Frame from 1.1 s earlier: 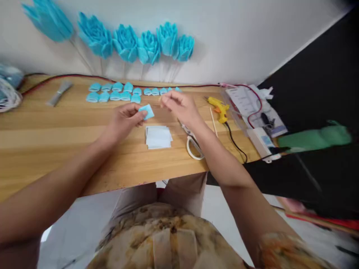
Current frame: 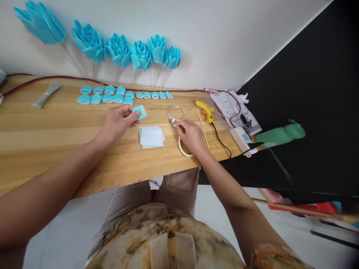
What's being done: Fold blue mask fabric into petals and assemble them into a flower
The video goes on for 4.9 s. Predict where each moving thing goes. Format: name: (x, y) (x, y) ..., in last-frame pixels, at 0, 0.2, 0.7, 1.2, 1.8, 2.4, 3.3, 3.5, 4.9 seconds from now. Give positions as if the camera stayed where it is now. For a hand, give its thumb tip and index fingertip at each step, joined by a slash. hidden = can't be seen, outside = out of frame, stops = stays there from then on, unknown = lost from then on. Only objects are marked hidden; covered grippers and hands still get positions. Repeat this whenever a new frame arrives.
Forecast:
blue mask fabric petal: (140, 112) (142, 114) (147, 119) (149, 122) (147, 121) (146, 121) (147, 122) (147, 118) (150, 116)
left hand: (140, 113)/(138, 116) (144, 115)/(140, 119) (150, 119)/(143, 124) (152, 123)/(147, 126) (151, 122)/(146, 126) (149, 120)/(146, 125) (150, 121)/(146, 126) (152, 120)/(147, 125) (152, 123)/(146, 127)
right hand: (178, 127)/(176, 128) (179, 126)/(176, 128) (183, 122)/(182, 124) (175, 122)/(171, 124) (155, 121)/(148, 121) (155, 121)/(148, 123) (152, 125)/(146, 113) (153, 123)/(147, 110) (171, 121)/(171, 124)

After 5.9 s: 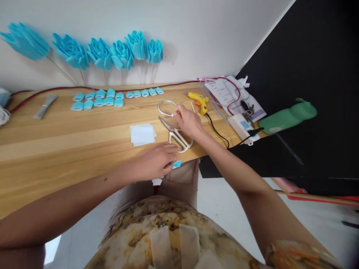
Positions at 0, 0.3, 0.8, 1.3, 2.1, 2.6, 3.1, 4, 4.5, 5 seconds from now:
blue mask fabric petal: (177, 165) (177, 166) (163, 171) (168, 135) (156, 126) (155, 127) (155, 127) (155, 124) (155, 126) (154, 122)
right hand: (174, 115)/(173, 116) (180, 124)/(181, 124) (180, 124)/(180, 125) (188, 114)/(186, 118) (163, 122)/(159, 122) (163, 124)/(158, 125) (162, 125)/(158, 126) (164, 119)/(157, 113) (159, 122)/(154, 112) (171, 122)/(165, 119)

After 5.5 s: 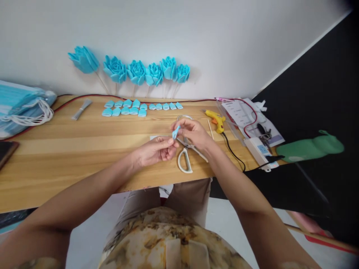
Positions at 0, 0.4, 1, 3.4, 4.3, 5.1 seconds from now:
blue mask fabric petal: (176, 132) (153, 116) (151, 114) stops
thin roll of white tape: (185, 120) (185, 120) (185, 120) (183, 120) (182, 120) (169, 127)
left hand: (177, 141)/(176, 149) (177, 142)/(180, 150) (177, 141)/(179, 150) (151, 99)/(154, 99) (183, 130)/(185, 131) (162, 125)/(162, 131)
right hand: (176, 129)/(175, 128) (157, 115)/(155, 111) (157, 107)/(154, 104) (189, 125)/(186, 126) (187, 129)/(184, 128) (188, 156)/(189, 145)

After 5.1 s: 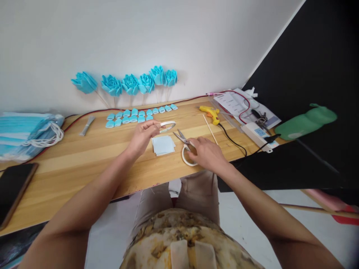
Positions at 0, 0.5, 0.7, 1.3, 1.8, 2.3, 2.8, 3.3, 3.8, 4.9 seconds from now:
white-handled scissors: (187, 143) (194, 144) (206, 132) (182, 147) (174, 144) (170, 137) (178, 136) (168, 158) (184, 151) (181, 146)
thin roll of white tape: (167, 126) (164, 120) (164, 120) (165, 120) (166, 122) (169, 126) (173, 124) (171, 125) (174, 129) (176, 128)
left hand: (161, 125)/(161, 131) (160, 125)/(162, 130) (158, 124)/(158, 131) (159, 123)/(161, 133) (160, 126)/(166, 133) (165, 133)/(172, 134) (166, 133)/(171, 135) (165, 128)/(165, 137) (167, 131)/(171, 139) (170, 139)/(176, 141)
right hand: (190, 151)/(190, 141) (199, 149)/(196, 140) (203, 144)/(193, 134) (195, 149)/(174, 150) (187, 146)/(167, 149) (182, 140)/(164, 144) (185, 138)/(169, 140) (177, 168)/(164, 162) (196, 155)/(177, 154) (190, 150)/(173, 152)

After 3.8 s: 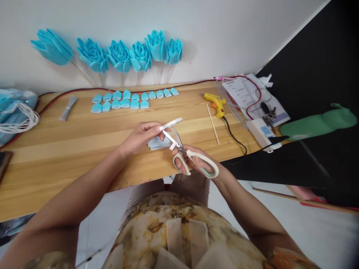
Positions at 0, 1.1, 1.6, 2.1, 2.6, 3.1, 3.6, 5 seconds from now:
white-handled scissors: (182, 151) (178, 146) (163, 160) (179, 146) (177, 144) (179, 145) (177, 145) (181, 148)
thin roll of white tape: (172, 124) (175, 124) (167, 116) (164, 117) (167, 122) (170, 122) (172, 122) (168, 122)
left hand: (164, 127)/(168, 135) (166, 137)/(173, 138) (165, 123)/(166, 127) (159, 120)/(162, 129) (165, 129)/(154, 141) (163, 132)/(161, 141) (166, 129)/(162, 141) (164, 126)/(170, 132)
right hand: (195, 159)/(173, 153) (188, 153)/(169, 151) (169, 170)/(159, 163) (191, 155)/(171, 154) (188, 151)/(170, 153) (188, 151)/(172, 156) (187, 154)/(171, 156) (189, 159)/(173, 155)

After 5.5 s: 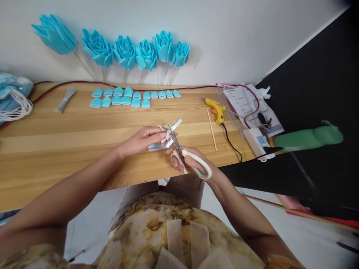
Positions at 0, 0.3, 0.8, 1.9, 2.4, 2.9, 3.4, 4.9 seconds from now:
left hand: (170, 135)/(164, 145) (169, 135)/(164, 146) (168, 133)/(166, 142) (163, 125)/(163, 137) (166, 132)/(154, 143) (167, 133)/(154, 145) (167, 134)/(157, 144) (166, 131)/(161, 140)
right hand: (185, 158)/(168, 154) (186, 154)/(169, 156) (188, 150)/(170, 155) (194, 162)/(169, 160) (191, 157)/(168, 157) (191, 151)/(170, 158) (190, 154)/(172, 161) (193, 153)/(167, 159)

